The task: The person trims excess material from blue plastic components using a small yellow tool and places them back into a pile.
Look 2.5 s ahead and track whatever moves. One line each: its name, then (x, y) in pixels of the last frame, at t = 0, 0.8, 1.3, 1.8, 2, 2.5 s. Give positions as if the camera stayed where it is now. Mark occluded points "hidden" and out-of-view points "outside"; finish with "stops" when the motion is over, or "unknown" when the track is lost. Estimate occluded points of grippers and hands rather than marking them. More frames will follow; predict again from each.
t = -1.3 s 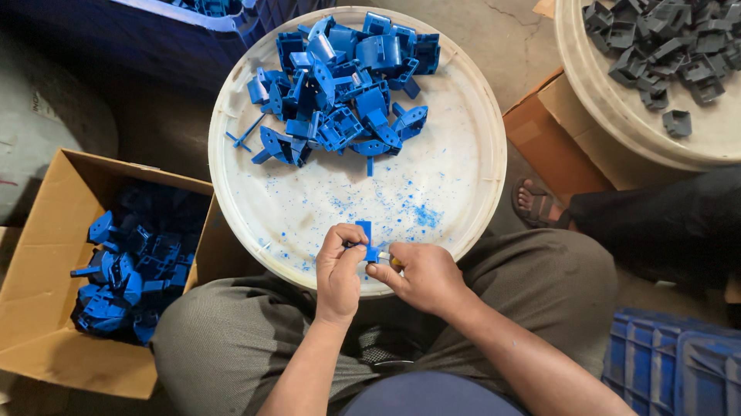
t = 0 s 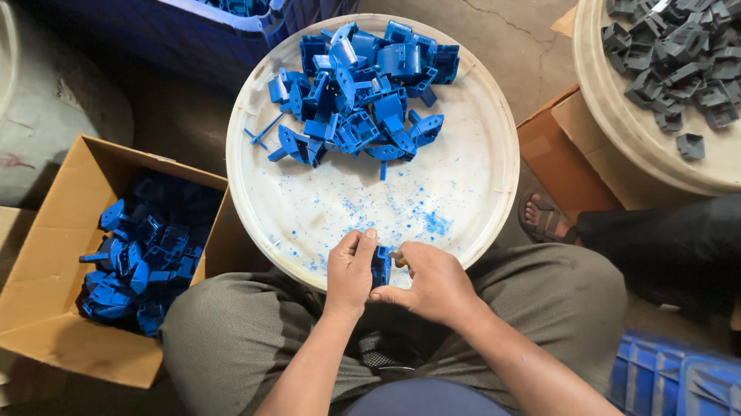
small yellow-handled trimming tool: (401, 258) (400, 274) stops

